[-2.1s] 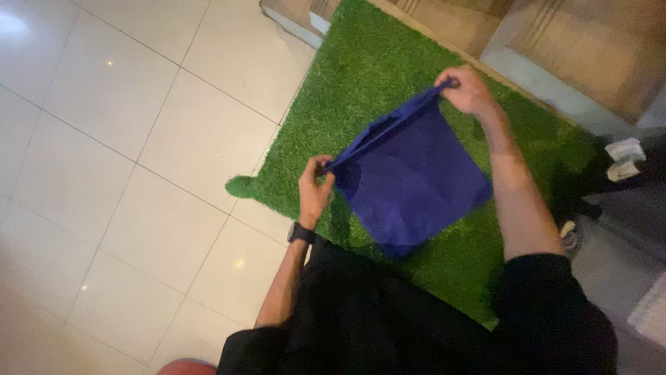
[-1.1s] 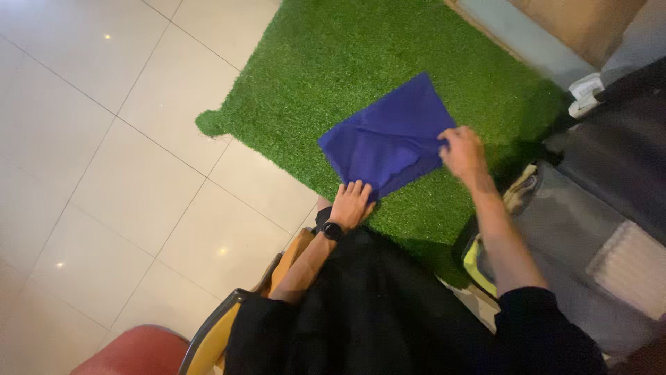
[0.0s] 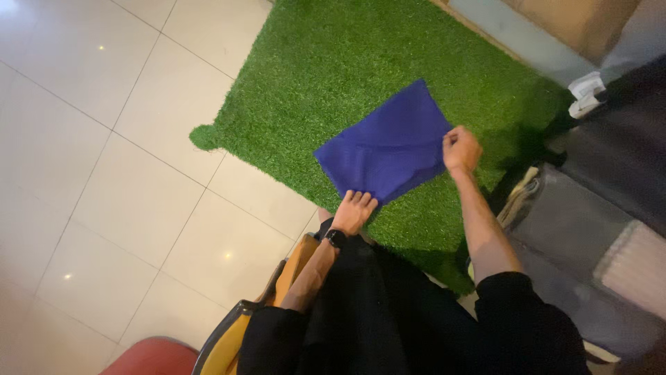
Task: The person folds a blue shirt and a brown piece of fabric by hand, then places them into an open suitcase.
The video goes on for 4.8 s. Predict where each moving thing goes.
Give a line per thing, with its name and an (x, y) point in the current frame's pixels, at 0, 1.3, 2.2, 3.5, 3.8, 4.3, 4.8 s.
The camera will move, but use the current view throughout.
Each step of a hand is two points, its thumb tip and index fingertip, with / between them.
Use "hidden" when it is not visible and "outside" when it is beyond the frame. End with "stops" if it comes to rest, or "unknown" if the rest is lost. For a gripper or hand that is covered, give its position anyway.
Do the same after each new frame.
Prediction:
blue shirt: (385, 146) (382, 149) (397, 139) (398, 150) (398, 142) (404, 137) (411, 136)
left hand: (366, 210)/(372, 201) (312, 168)/(317, 159) (368, 213)/(368, 162) (394, 109)/(384, 101) (400, 82)/(393, 83) (411, 79)/(400, 75) (438, 84)/(443, 77)
right hand: (444, 140)/(448, 139) (414, 68)/(420, 64) (370, 188)/(376, 160) (443, 156)/(456, 161) (461, 137)/(460, 142) (433, 126)/(465, 108) (440, 111)/(467, 87)

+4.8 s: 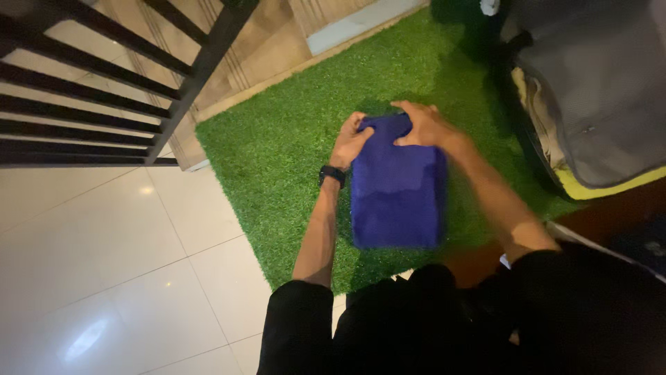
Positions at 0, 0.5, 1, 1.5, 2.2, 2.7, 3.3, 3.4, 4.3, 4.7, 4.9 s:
blue shirt: (396, 182) (434, 147) (421, 180) (414, 200) (413, 176) (405, 168) stops
left hand: (372, 129)/(371, 121) (397, 125)/(399, 109) (374, 229)/(381, 223) (375, 262)/(378, 247) (388, 209)/(382, 200) (373, 186)/(365, 172) (366, 174)/(355, 171) (369, 168)/(350, 160) (368, 165)/(355, 160) (367, 158)/(356, 149) (374, 174)/(353, 159)
right hand: (396, 145)/(395, 106) (479, 137)/(482, 127) (448, 240)/(436, 225) (444, 263)/(439, 252) (450, 164)/(455, 152) (442, 132)/(448, 126) (440, 130)/(446, 126) (438, 133)/(453, 121) (433, 154)/(449, 145) (426, 163)/(444, 143) (423, 168)/(444, 146)

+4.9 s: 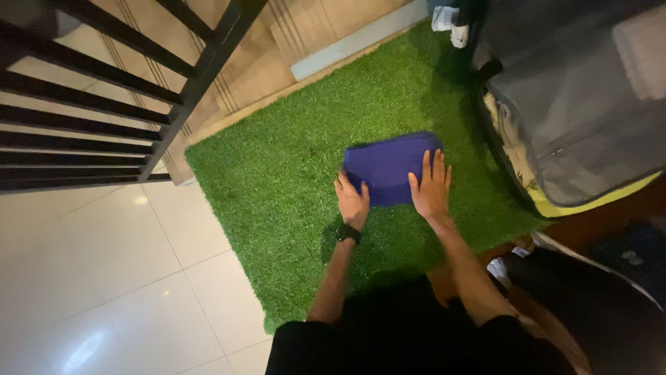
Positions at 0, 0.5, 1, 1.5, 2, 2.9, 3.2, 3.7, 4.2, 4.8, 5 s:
blue shirt: (390, 170) (394, 161) (398, 184) (401, 195) (400, 192) (398, 186) (398, 184) (397, 180) (445, 174) outside outside
left hand: (361, 180)/(339, 166) (372, 164)/(372, 157) (416, 235)/(419, 216) (373, 187)/(364, 174) (374, 153)/(370, 149) (374, 156)/(369, 153) (372, 149)/(369, 147) (372, 153)/(349, 148) (426, 153)/(426, 150) (611, 92)/(614, 72) (594, 92)/(597, 72)
right hand: (409, 173)/(428, 149) (417, 172)/(439, 151) (427, 204)/(418, 191) (426, 197)/(447, 184) (408, 154)/(416, 146) (410, 143)/(414, 140) (405, 143)/(422, 130) (409, 151)/(437, 138) (486, 163)/(469, 156) outside/(647, 103) outside/(665, 98)

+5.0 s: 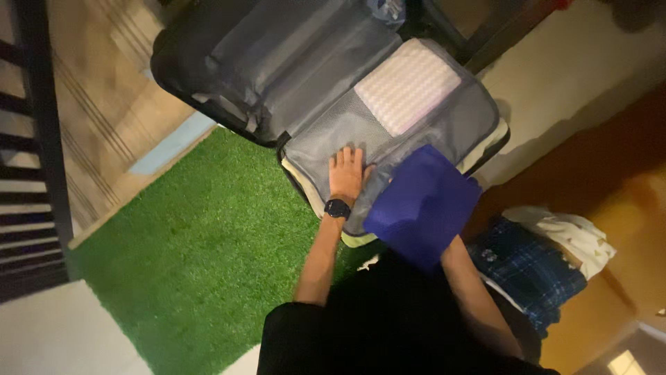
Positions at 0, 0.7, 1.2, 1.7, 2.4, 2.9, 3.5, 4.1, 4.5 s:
blue shirt: (424, 206) (416, 159) hidden hidden hidden hidden hidden (375, 146) (374, 150)
left hand: (364, 168)/(359, 150) (380, 156)/(376, 157) (356, 193)/(346, 184) (350, 190)/(342, 191) (365, 194)/(350, 185) (376, 189)/(369, 182) (385, 195)/(358, 176) (364, 191)/(365, 177) (390, 183)/(374, 162)
right hand: (409, 188)/(399, 175) (407, 146)/(396, 137) unknown

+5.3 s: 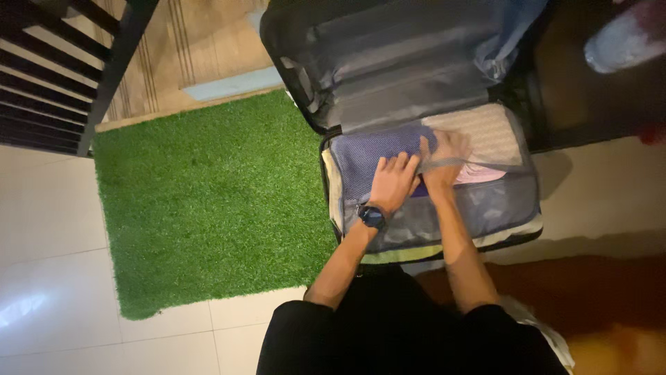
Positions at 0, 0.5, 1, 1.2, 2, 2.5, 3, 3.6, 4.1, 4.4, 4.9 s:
blue shirt: (387, 156) (379, 157) (382, 156) (400, 147) stops
left hand: (416, 177)/(416, 158) (401, 178)/(410, 161) (363, 194)/(380, 172) (362, 204)/(380, 185) (383, 184)/(381, 178) (415, 188)/(415, 174) (401, 194)/(412, 182) (398, 200)/(405, 172) (385, 194)/(392, 166) (378, 196)/(394, 179) (369, 287)/(386, 288)
right hand: (423, 139)/(437, 129) (419, 125)/(432, 117) (388, 182)/(397, 141) (389, 157)/(414, 127) (410, 183)/(425, 155) (428, 181)/(448, 176) (444, 180)/(456, 170) (432, 163)/(443, 137) (414, 165)/(434, 148) (382, 235)/(395, 231) (342, 303)/(354, 321)

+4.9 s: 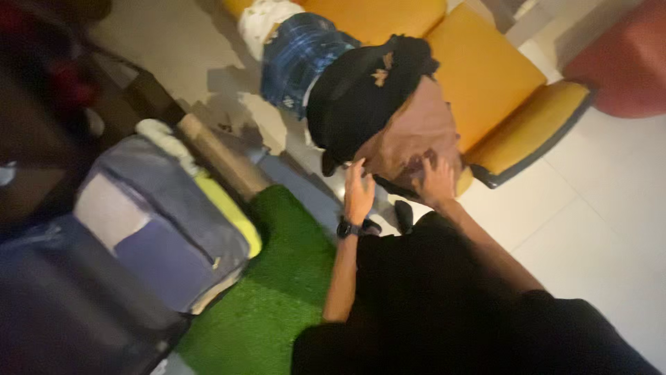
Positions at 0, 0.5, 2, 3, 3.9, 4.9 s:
brown piece of fabric: (411, 141) (440, 126) outside outside outside outside
left hand: (370, 176)/(362, 160) (390, 154)/(385, 150) (458, 297)/(441, 283) outside outside outside
right hand: (413, 178)/(422, 156) (411, 175)/(412, 160) (526, 291)/(500, 280) (479, 352)/(477, 349) (312, 335)/(304, 343) (409, 324)/(403, 314)

